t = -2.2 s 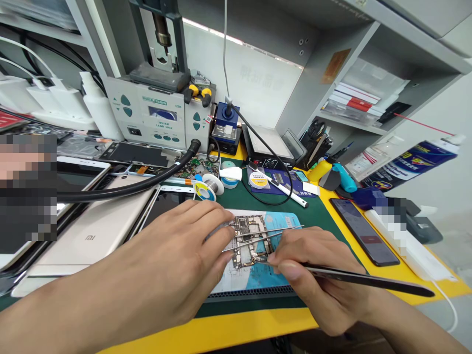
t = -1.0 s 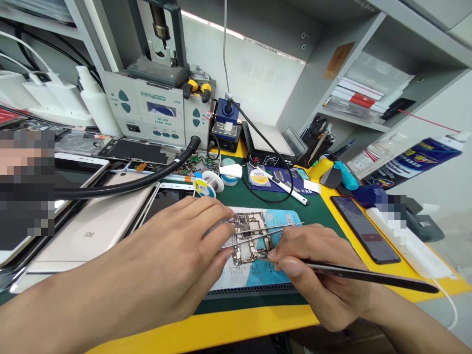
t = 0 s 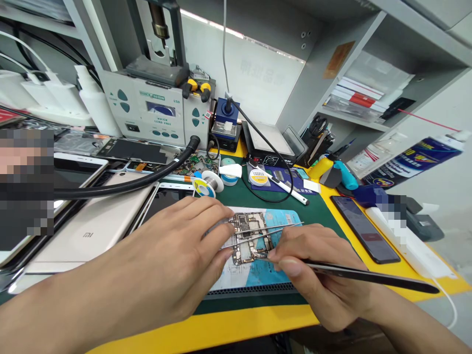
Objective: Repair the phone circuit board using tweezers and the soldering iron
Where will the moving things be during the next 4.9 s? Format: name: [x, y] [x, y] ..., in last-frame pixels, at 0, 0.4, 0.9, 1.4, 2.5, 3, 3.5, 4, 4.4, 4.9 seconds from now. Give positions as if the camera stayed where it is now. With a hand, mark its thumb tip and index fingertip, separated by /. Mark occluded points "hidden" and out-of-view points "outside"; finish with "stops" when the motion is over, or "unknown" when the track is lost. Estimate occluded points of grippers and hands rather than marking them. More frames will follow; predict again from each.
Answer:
long flat-handled metal blade tool: [347, 273] [347, 274] [345, 267] [343, 266] [343, 265] [343, 265] [347, 270] stops

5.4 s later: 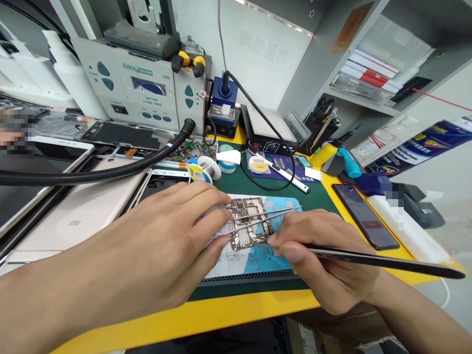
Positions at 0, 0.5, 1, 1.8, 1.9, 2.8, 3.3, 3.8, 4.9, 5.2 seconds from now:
long flat-handled metal blade tool: [358, 258] [358, 258] [358, 257] [343, 246] [337, 241] [344, 230] [322, 227] [300, 222] [337, 192] [334, 198]
silver fine-tipped tweezers: [244, 222] [245, 222] [244, 222] [244, 224] [245, 223] [243, 220] [240, 220] [236, 214] [258, 209] [258, 209]
left hand: [224, 235]/[232, 223] [226, 234]/[232, 223] [226, 235]/[230, 225] [223, 235]/[234, 222] [224, 236]/[235, 222] [223, 231]/[237, 219] [219, 227]/[238, 219] [216, 226]/[230, 213] unknown
right hand: [278, 251]/[274, 259] [281, 248]/[277, 262] [280, 249]/[277, 257] [283, 237]/[276, 252] [287, 237]/[278, 252] [300, 225]/[297, 254] [287, 225]/[307, 257] [288, 224]/[302, 249] [316, 176]/[307, 213] [313, 184]/[299, 218]

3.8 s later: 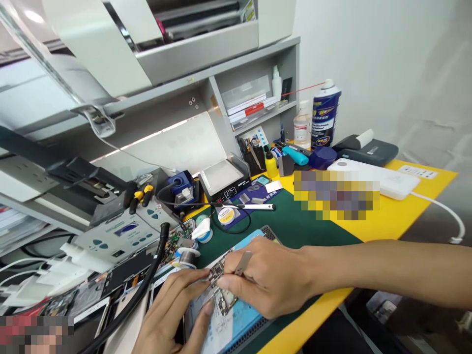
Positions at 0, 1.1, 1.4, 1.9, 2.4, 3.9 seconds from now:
long flat-handled metal blade tool: [237, 270] [251, 228] [249, 235] [252, 236] [253, 225] [248, 237]
silver fine-tipped tweezers: [213, 284] [220, 273] stops
right hand: [224, 283]/[247, 293] [227, 231]/[245, 255] [225, 241]/[242, 263] [225, 242]/[242, 266] [228, 231]/[254, 260] [226, 244]/[249, 266]

